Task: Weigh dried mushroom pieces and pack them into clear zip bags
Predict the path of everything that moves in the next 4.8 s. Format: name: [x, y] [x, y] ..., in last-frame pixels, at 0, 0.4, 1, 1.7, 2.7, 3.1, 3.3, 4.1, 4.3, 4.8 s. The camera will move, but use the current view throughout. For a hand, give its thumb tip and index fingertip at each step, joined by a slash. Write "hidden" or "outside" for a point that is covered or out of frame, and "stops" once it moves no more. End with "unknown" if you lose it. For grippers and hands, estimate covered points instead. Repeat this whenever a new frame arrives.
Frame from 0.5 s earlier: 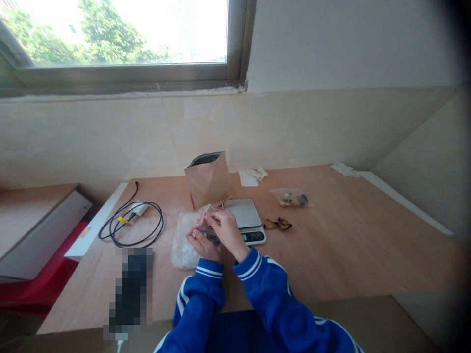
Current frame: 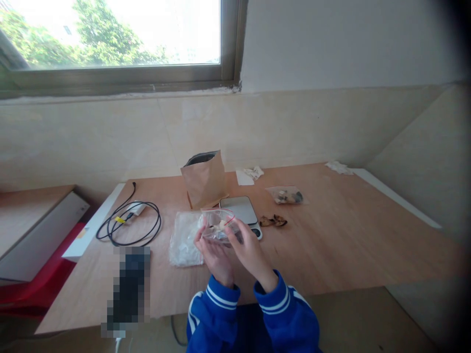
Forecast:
clear zip bag: [220, 227] [233, 236] [244, 239] [248, 241] [248, 249] stops
pale dried mushroom pieces: [222, 227] [230, 234] [241, 240] [244, 245] [244, 250] [244, 249] [244, 254] [243, 252] [242, 252] [246, 253]
left hand: [200, 240]/[203, 228] [211, 241]/[206, 223] [224, 225]/[225, 224] [226, 234]/[227, 229] [223, 240]/[224, 238] [229, 243]/[226, 240] [228, 243]/[227, 241] [228, 241]/[227, 239] stops
right hand: [227, 230]/[225, 221] [246, 230]/[245, 228] [264, 225]/[258, 230] [272, 237]/[266, 231] [276, 241]/[270, 238] [270, 243]/[268, 239] [272, 244]/[269, 241] [269, 247]/[264, 238] [268, 246]/[263, 239] [271, 243]/[265, 238]

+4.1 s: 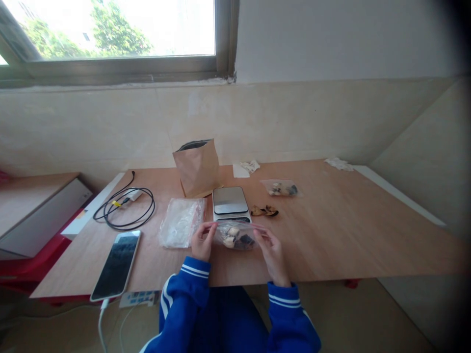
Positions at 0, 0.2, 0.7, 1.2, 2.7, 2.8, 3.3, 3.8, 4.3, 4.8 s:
left hand: [216, 225]/[216, 225] [216, 226]/[216, 225] [213, 226]/[217, 223] [214, 227]/[216, 224] [220, 231]/[218, 229] [220, 230]/[218, 230] [220, 231]/[219, 231] [225, 234]/[223, 232] [224, 234]/[222, 234] [227, 237]/[225, 235]
right hand: [256, 232]/[253, 226] [255, 232]/[252, 227] [258, 229]/[254, 226] [256, 229]/[252, 225] [249, 231]/[247, 226] [248, 230]/[246, 227] [249, 232]/[248, 229] [245, 233]/[242, 230] [245, 233]/[243, 231] [243, 236]/[239, 230]

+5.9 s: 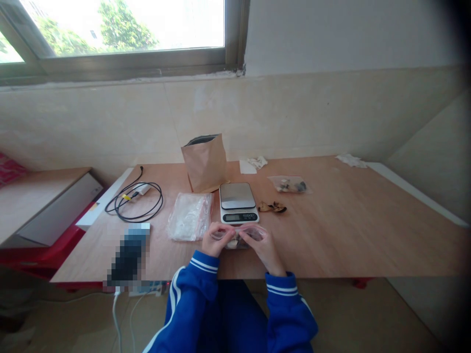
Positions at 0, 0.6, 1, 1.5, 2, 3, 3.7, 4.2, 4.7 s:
clear zip bag: [237, 238] [236, 238] [236, 240] [238, 243] [242, 242] [294, 194] [300, 195] stops
bunch of brown dried mushroom pieces: [272, 207] [272, 207] [272, 207] [272, 207] [272, 207] [272, 207] [269, 202] [234, 195] [240, 198]
pale dried mushroom pieces: [233, 244] [232, 243] [231, 244] [231, 247] [232, 247] [302, 197] [290, 193] stops
left hand: [234, 232]/[233, 232] [233, 231]/[232, 231] [232, 232]/[230, 232] [230, 228]/[228, 236] [220, 223]/[220, 236] [213, 220]/[231, 231] [211, 224]/[228, 230] [196, 194]/[171, 183] [198, 189]/[192, 184]
right hand: [241, 233]/[240, 233] [239, 232]/[239, 230] [239, 230]/[238, 231] [245, 227]/[242, 229] [258, 231]/[250, 230] [313, 171]/[317, 172] [263, 203]/[264, 193] [234, 188]/[236, 177] [289, 203]/[299, 192]

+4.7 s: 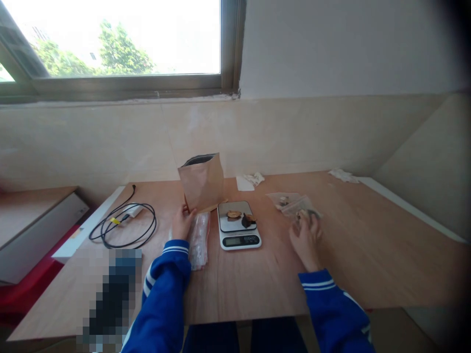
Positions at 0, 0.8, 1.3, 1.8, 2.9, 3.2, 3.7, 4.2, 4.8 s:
brown kraft paper pouch: [202, 182] [210, 198] [216, 211] [213, 210] [210, 195] [210, 195] [210, 195] [209, 194] [209, 198]
right hand: [292, 223]/[301, 211] [220, 221]/[210, 203] unknown

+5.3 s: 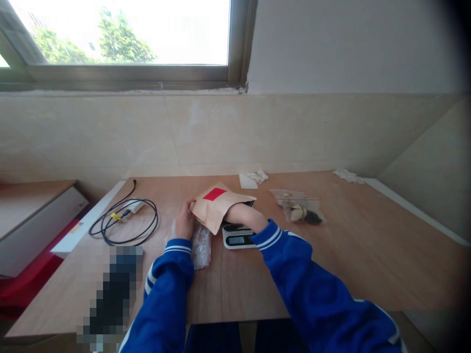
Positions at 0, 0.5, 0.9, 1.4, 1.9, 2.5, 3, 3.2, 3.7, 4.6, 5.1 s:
brown kraft paper pouch: [216, 205] [213, 201] [213, 195] [203, 180] stops
clear zip bag: hidden hidden hidden hidden hidden [197, 235] [195, 234] [226, 236] [209, 232] [215, 231] [215, 232]
tan dried mushroom piece: hidden hidden hidden [226, 207] [228, 209] [228, 209] [228, 209] [228, 209] [228, 209] [229, 211] [213, 237]
left hand: [196, 212]/[196, 201] [195, 209]/[195, 202] [195, 210]/[194, 201] [195, 206]/[190, 200] [191, 207]/[183, 198] [189, 221]/[194, 217] [203, 241]/[203, 231] [222, 255]/[222, 244] [192, 223]/[194, 230] [197, 224]/[200, 223] [193, 227]/[197, 226]

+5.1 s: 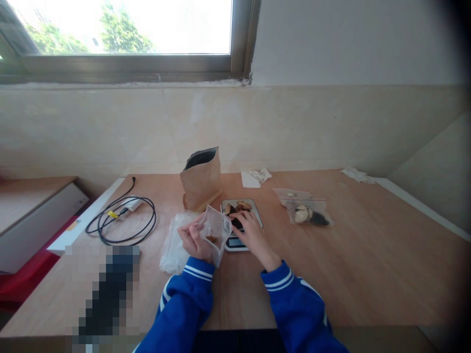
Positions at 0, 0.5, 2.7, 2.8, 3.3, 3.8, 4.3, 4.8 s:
clear zip bag: [213, 233] [214, 235] [209, 233] [209, 233] [208, 246] [210, 251] [216, 255] [247, 247]
bunch of brown dried mushroom pieces: [238, 218] [229, 210] [210, 232] [210, 232] [207, 249] [207, 252] [213, 257] [246, 256]
left hand: [190, 228]/[195, 227] [191, 228]/[195, 226] [188, 226]/[193, 225] [187, 226]/[193, 227] [179, 242]/[185, 243] [183, 253]/[187, 252] [187, 258]/[194, 254] [216, 240]/[218, 229]
right hand: [233, 225]/[229, 217] [229, 212]/[226, 202] [227, 218]/[219, 219] [233, 233]/[224, 235] [238, 269]/[227, 270] [226, 258]/[217, 256] [224, 280]/[235, 247] [274, 247]/[258, 235]

